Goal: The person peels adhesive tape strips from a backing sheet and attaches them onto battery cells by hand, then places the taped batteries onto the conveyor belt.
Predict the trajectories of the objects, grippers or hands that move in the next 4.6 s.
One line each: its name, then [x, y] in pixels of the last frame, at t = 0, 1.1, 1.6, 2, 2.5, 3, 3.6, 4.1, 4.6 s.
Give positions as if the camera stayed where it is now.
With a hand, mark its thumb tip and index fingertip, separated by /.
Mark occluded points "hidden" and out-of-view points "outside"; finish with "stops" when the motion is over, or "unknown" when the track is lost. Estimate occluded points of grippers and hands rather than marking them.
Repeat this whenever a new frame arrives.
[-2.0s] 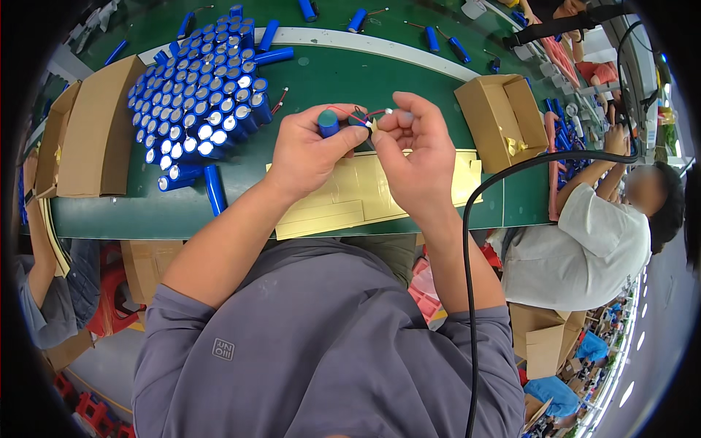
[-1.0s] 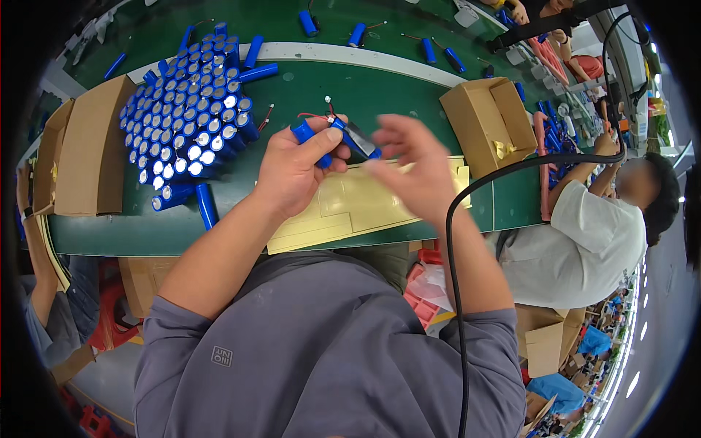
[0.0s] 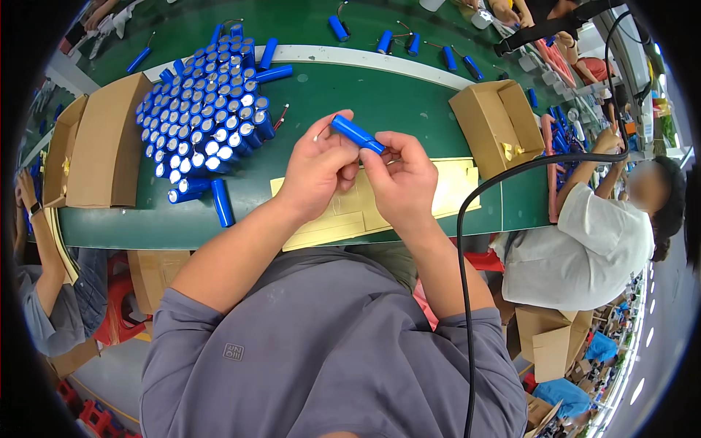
blue battery cell with wire: [357, 135] [352, 152] [356, 165] [359, 166] [365, 159] [375, 157] [372, 72] [378, 43] [378, 43]
yellow-backed tape strip: hidden [359, 224] [358, 154] [362, 156] [373, 159] [384, 155] [381, 72] hidden hidden
yellow-backed tape strip: hidden hidden hidden hidden hidden hidden hidden [353, 220] [393, 172]
left hand: [353, 133]/[353, 119] [333, 121]/[351, 130] [342, 129]/[354, 142] [350, 134]/[355, 139] [364, 164]/[365, 148] [364, 168]/[367, 142] [348, 126]/[351, 122] [326, 119]/[342, 126] [365, 152]/[372, 159]
right hand: [365, 153]/[376, 142] [362, 228]/[362, 220] [362, 150]/[364, 151] [367, 149]/[380, 124] [382, 161]/[400, 108] [459, 127]/[460, 104] [380, 88]/[403, 60] [354, 234]/[352, 219] [400, 180]/[405, 175]

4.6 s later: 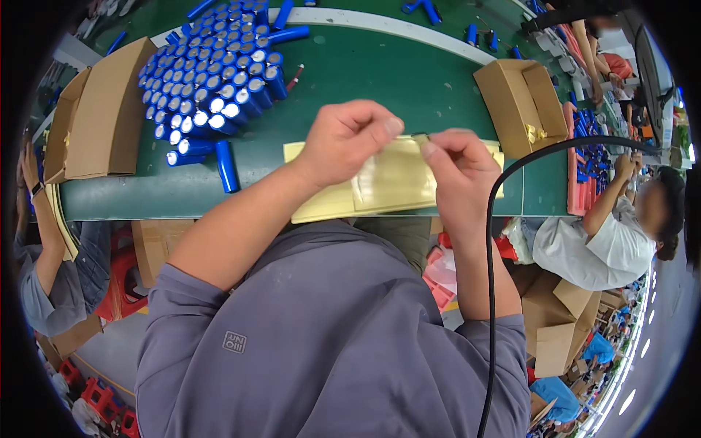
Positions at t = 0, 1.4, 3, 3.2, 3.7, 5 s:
blue battery cell with wire: [288, 35] [385, 56] [370, 89] [377, 92] [388, 98] [395, 95]
yellow-backed tape strip: [417, 139] [410, 48] [388, 102] [385, 99] [391, 98] [395, 98]
left hand: [389, 113]/[395, 122] [372, 83]/[367, 74] [369, 85]/[375, 80] [370, 85]/[375, 83] [378, 97]/[382, 84] [372, 105]/[376, 85]
right hand: [424, 148]/[429, 143] [408, 61]/[413, 47] [394, 98]/[393, 99] [392, 97]/[394, 98] [399, 94]/[410, 62] [542, 103]/[540, 97]

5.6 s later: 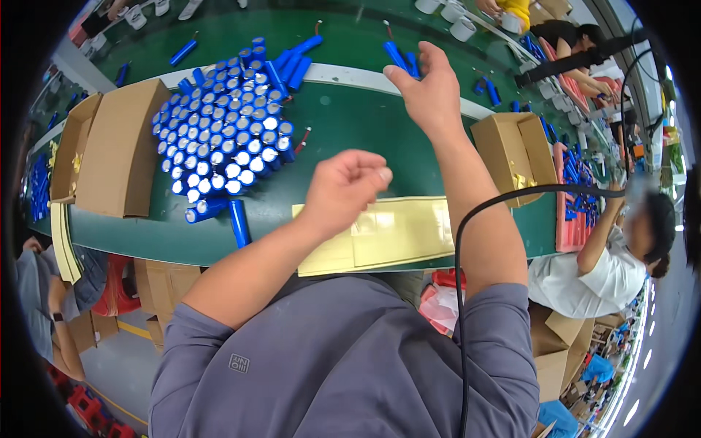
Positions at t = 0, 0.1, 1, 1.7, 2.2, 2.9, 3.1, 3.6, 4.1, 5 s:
bunch of blue battery cells: hidden hidden [296, 96] [387, 135] [349, 164] [359, 175] [361, 179] [363, 179] [364, 181] [344, 175]
blue battery cell with wire: [183, 51] [183, 51] [183, 51] [183, 51] [183, 51] [303, 49] [291, 56] [275, 50] [239, 69] [241, 65]
blue battery cell with wire: hidden hidden hidden hidden hidden [242, 61] [242, 61] [242, 61] [283, 71] [393, 113]
left hand: [383, 173]/[383, 165] [387, 184]/[385, 174] [396, 199]/[392, 187] [364, 149]/[370, 147] [339, 136]/[354, 141] [362, 151]/[362, 159] [364, 155]/[365, 162] [367, 156]/[367, 163] [368, 157]/[370, 162] [354, 147]/[349, 147]
right hand: [393, 71]/[415, 52] [352, 75]/[353, 59] [317, 102]/[299, 81] [377, 161]/[380, 145] [354, 186]/[359, 135] [318, 47]/[312, 41] [305, 58]/[304, 53] [282, 57]/[272, 51] [249, 76]/[232, 72] [377, 110]/[379, 81]

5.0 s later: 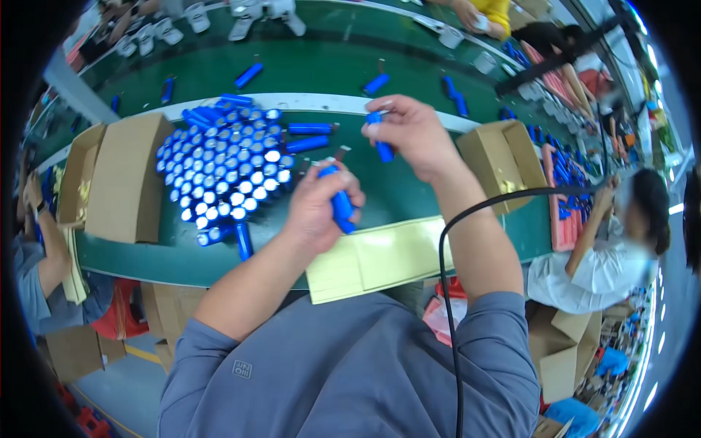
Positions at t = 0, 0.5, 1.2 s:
bunch of blue battery cells: [338, 199] [345, 213] [339, 210]
blue battery cell with wire: [380, 137] [372, 203] [369, 210]
left hand: [346, 173]/[341, 172] [366, 200]/[359, 187] [357, 184]/[352, 182]
right hand: [364, 135]/[365, 107] [368, 214]/[386, 151] [362, 227]/[375, 203]

